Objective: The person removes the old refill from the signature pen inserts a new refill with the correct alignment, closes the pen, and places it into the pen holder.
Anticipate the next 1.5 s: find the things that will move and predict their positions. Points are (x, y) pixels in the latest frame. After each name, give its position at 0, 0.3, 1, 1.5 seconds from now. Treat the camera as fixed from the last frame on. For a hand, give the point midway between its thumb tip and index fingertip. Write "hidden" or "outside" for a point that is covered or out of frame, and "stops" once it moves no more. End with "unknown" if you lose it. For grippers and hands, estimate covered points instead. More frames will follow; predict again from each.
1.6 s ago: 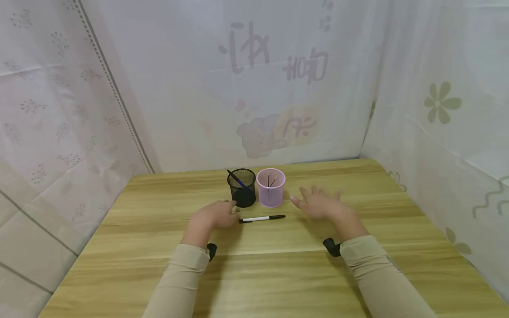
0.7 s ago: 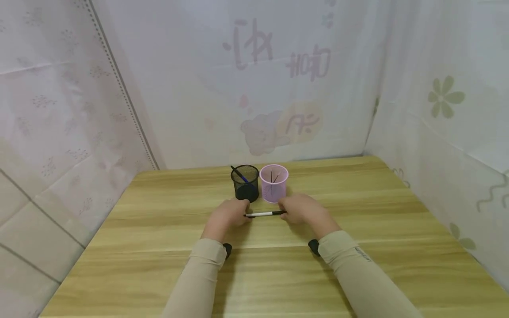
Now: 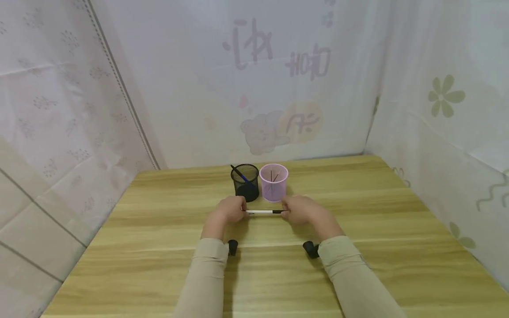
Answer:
black pen grip section: (279, 211) (280, 209) (279, 203) (281, 200)
left hand: (256, 214) (255, 212) (260, 203) (263, 204)
right hand: (293, 214) (293, 210) (293, 203) (295, 203)

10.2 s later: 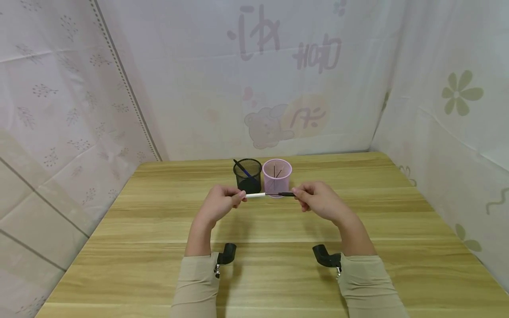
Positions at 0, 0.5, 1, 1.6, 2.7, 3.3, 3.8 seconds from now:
white pen barrel: (249, 196) (245, 196) (242, 200) (240, 193) (234, 190) (241, 210) (242, 224)
left hand: (255, 198) (250, 197) (247, 201) (245, 202) (245, 196) (247, 215) (242, 228)

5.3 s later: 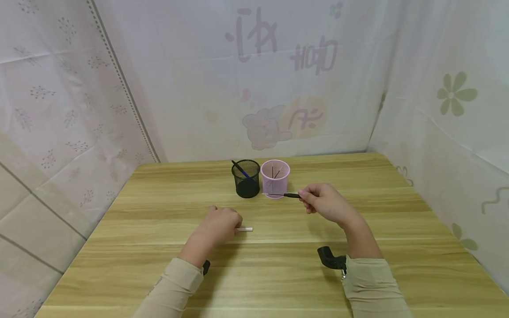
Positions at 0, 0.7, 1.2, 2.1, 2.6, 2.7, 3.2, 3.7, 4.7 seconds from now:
thin pen refill: (279, 194) (277, 195) (275, 196) (275, 196) (276, 196) (276, 196) (273, 195) (268, 193) (264, 196)
left hand: (244, 232) (259, 206) (276, 194) (277, 198) (277, 197) (276, 197) (272, 195) (267, 195) (262, 199)

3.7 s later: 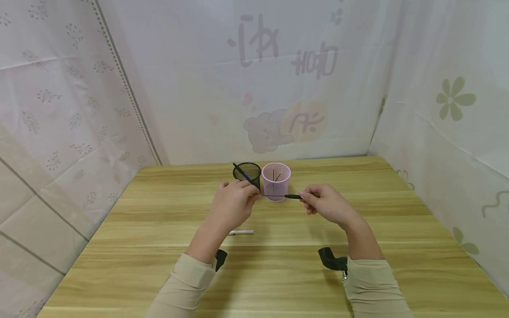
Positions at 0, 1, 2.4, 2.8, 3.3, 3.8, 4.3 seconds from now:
black pen grip section: (294, 196) (297, 197) (297, 199) (297, 199) (298, 199) (294, 202) (293, 207)
thin pen refill: (269, 195) (264, 198) (271, 209) stops
left hand: (268, 197) (263, 201) (268, 207) (267, 207) (267, 208) (273, 201) (269, 200)

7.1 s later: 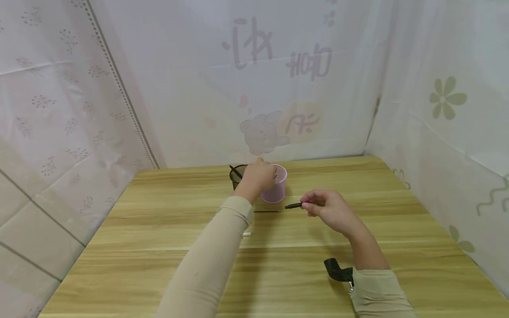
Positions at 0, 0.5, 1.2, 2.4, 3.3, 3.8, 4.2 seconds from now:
black pen grip section: (293, 206) (294, 206) (296, 206) (297, 202) (297, 195) (288, 195) (287, 197)
thin pen refill: hidden hidden hidden (265, 166) (243, 183) (253, 195) (256, 196)
left hand: (281, 178) (284, 178) (285, 177) (284, 152) (241, 176) (239, 193) (243, 195)
right hand: (311, 205) (310, 204) (312, 204) (314, 201) (315, 194) (306, 196) (305, 197)

